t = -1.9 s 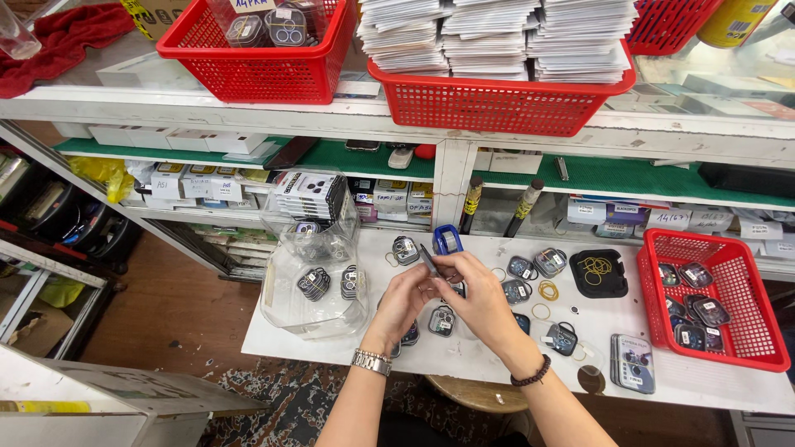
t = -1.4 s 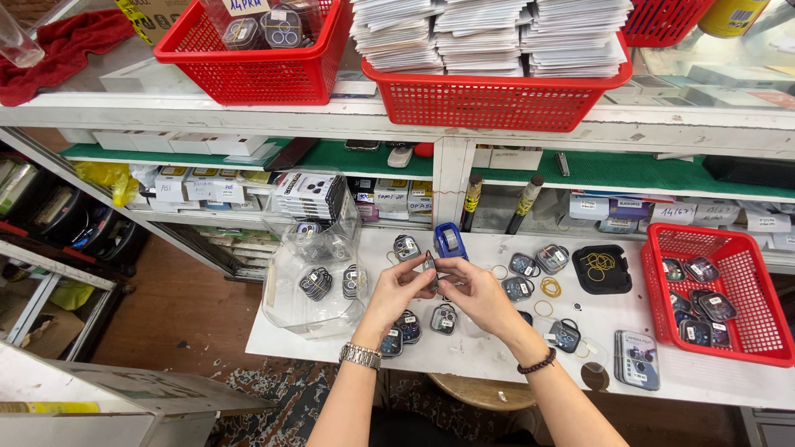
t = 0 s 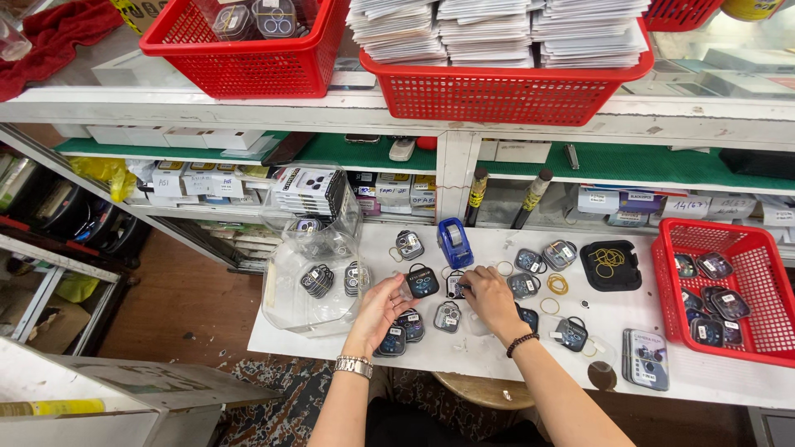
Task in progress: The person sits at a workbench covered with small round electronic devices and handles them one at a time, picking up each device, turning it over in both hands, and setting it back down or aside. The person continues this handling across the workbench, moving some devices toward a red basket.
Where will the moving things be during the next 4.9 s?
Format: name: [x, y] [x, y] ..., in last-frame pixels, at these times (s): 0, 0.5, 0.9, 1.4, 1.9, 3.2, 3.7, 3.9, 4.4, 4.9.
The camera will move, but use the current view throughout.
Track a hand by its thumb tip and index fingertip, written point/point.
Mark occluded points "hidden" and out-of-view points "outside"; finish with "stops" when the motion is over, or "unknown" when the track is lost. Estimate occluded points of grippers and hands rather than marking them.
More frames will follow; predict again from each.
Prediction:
black lens protector pack with blue-green rings: [422, 282] [427, 281] [436, 285] [423, 280] [425, 281] [510, 318] stops
clear lens protector case with dark insert: [530, 261] [530, 261] [530, 261] [530, 261] [530, 261] [517, 273] [501, 281] [489, 285] [475, 287] [499, 292]
left hand: [400, 275]/[407, 277] [407, 272]/[414, 276] [414, 275]/[424, 278] [401, 272]/[409, 276] [404, 270]/[414, 275] [450, 262]/[453, 271] [460, 272]/[439, 262] [455, 268]/[431, 259] [479, 278]/[481, 280] [497, 290]/[506, 313]
right hand: [461, 289]/[460, 279] [457, 280]/[461, 277] [434, 272]/[437, 268] [446, 292]/[445, 284] [440, 274]/[440, 271] [526, 267]/[530, 265] [513, 277]/[517, 275] [504, 280]/[505, 279] [503, 291]/[493, 285] [506, 298]/[513, 290]

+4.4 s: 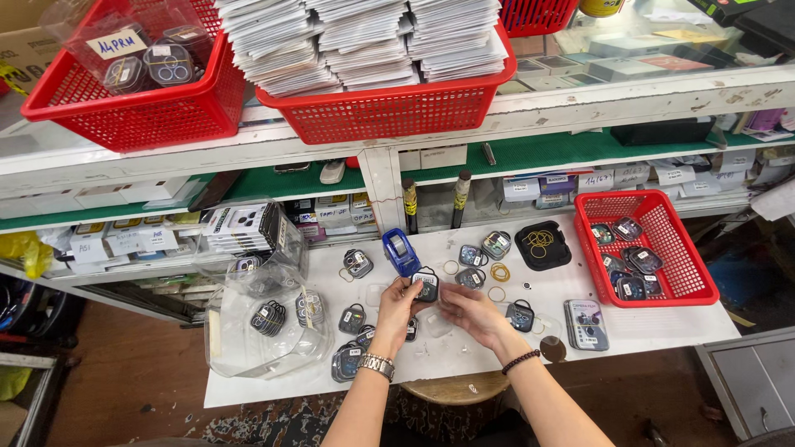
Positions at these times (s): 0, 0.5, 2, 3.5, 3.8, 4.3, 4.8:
grey lens protector case with white label: [409, 329] [409, 329] [409, 329] [409, 329] [409, 329] [409, 329] [418, 306]
clear lens protector case with dark insert: [425, 287] [448, 287] stops
left hand: [422, 277]/[425, 278] [439, 284]/[454, 304] [451, 303]/[456, 297] [349, 247]/[347, 254] [346, 246]/[344, 257] [392, 312]/[386, 311] [410, 301]/[405, 292]
right hand: [445, 284]/[436, 281] [447, 290]/[454, 282] [486, 268]/[478, 262] [421, 308]/[418, 299] [429, 300]/[426, 293] [422, 319]/[417, 322] [425, 306]/[424, 297]

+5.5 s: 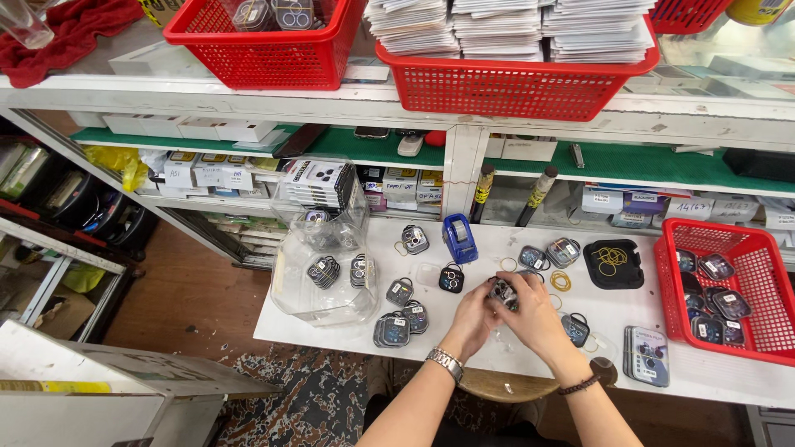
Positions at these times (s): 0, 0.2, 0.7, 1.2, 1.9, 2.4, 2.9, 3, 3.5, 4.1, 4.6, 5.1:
grey lens protector case with white label: [502, 293] [497, 296] [499, 291] [498, 268] [498, 262] [502, 268] [497, 268] [498, 269] [497, 264] [492, 261] [485, 257] [485, 258]
left hand: [494, 269]/[511, 270] [489, 277]/[509, 278] [491, 278]/[508, 279] [479, 257]/[501, 254] [490, 260]/[500, 242] [489, 257]/[497, 255] [491, 265]/[488, 262] [495, 268]/[490, 265] [496, 264]/[488, 262] [488, 265]/[482, 263] [491, 259]/[491, 247] [477, 240]/[478, 236]
right hand: [494, 305]/[500, 275] [495, 305]/[496, 279] [498, 300]/[501, 277] [517, 272]/[526, 248] [510, 284]/[514, 269] [518, 264]/[511, 249] [513, 274]/[509, 255] [514, 270]/[509, 257] [514, 263]/[504, 249] [510, 268]/[501, 244] [506, 257]/[503, 258] [497, 257]/[502, 255]

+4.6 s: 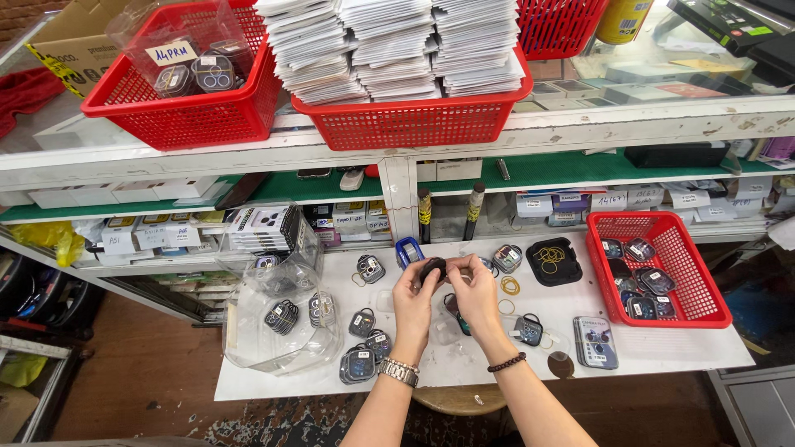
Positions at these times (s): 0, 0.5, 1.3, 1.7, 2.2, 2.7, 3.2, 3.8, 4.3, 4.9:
grey lens protector case with white label: [434, 271] [432, 271] [428, 281] [416, 276] [413, 273] [430, 283] [437, 283] [434, 284] [434, 297] [432, 321]
left hand: [436, 272]/[436, 260] [421, 256]/[423, 252] [430, 286]/[424, 253] [422, 282]/[422, 259] [393, 260]/[420, 257] [411, 272]/[439, 269] [418, 274]/[441, 271] [430, 274]/[438, 269] [423, 294]/[435, 278] [427, 315]/[437, 295]
right hand: [451, 267]/[450, 269] [440, 269]/[444, 266] [481, 246]/[487, 244] [443, 328]/[440, 322] [429, 291]/[425, 279] [433, 305]/[421, 260] [437, 304]/[425, 266] [442, 297]/[429, 265] [457, 298]/[447, 267] [439, 324]/[435, 303]

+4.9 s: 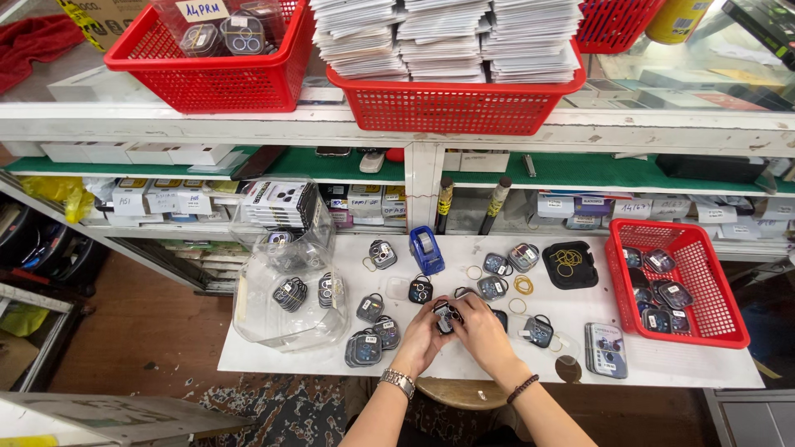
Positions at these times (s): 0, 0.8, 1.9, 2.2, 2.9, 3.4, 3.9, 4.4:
grey lens protector case with white label: [446, 318] [429, 322] [432, 324] [441, 309] [517, 290] [552, 297] stops
left hand: [439, 310]/[452, 291] [423, 308]/[433, 295] [427, 311]/[439, 299] [433, 297]/[450, 285] [432, 274]/[430, 269] [421, 288]/[406, 273] [414, 280]/[410, 275] [421, 276]/[408, 278]
right hand: [452, 321]/[449, 300] [436, 301]/[434, 296] [437, 276]/[437, 270] [470, 294]/[464, 289] [519, 288]/[523, 275] [540, 302]/[545, 288] [430, 302]/[419, 276] [432, 306]/[421, 286]

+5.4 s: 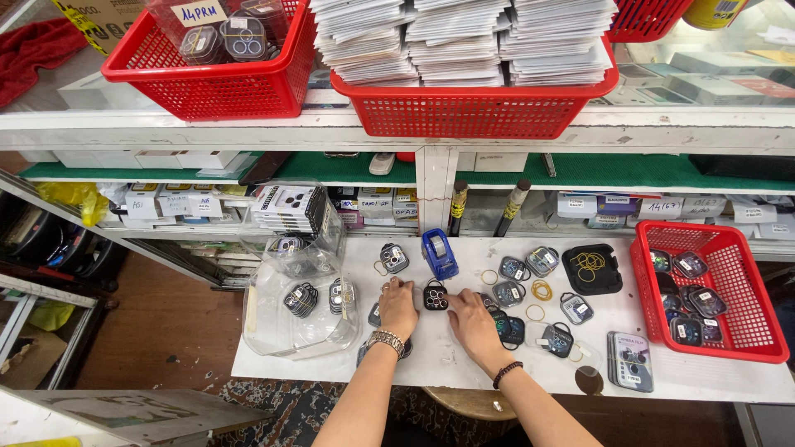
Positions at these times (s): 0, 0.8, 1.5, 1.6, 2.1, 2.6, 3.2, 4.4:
black lens protector pack with silver rings: [435, 298] [448, 296] [436, 294] [436, 293] [442, 286] [449, 284] [445, 296] [446, 289]
left hand: [417, 309]/[415, 278] [426, 315]/[427, 282] [443, 314]/[445, 273] [444, 315]/[444, 274] [428, 289]/[437, 272] [421, 275]/[446, 271] [437, 284]/[448, 278] [445, 290]/[448, 276]
right hand: [447, 313]/[440, 292] [456, 311]/[454, 282] [451, 298]/[443, 273] [449, 294]/[444, 273] [454, 289]/[452, 270] [447, 307]/[453, 263] [459, 290]/[454, 287] [451, 303]/[460, 296]

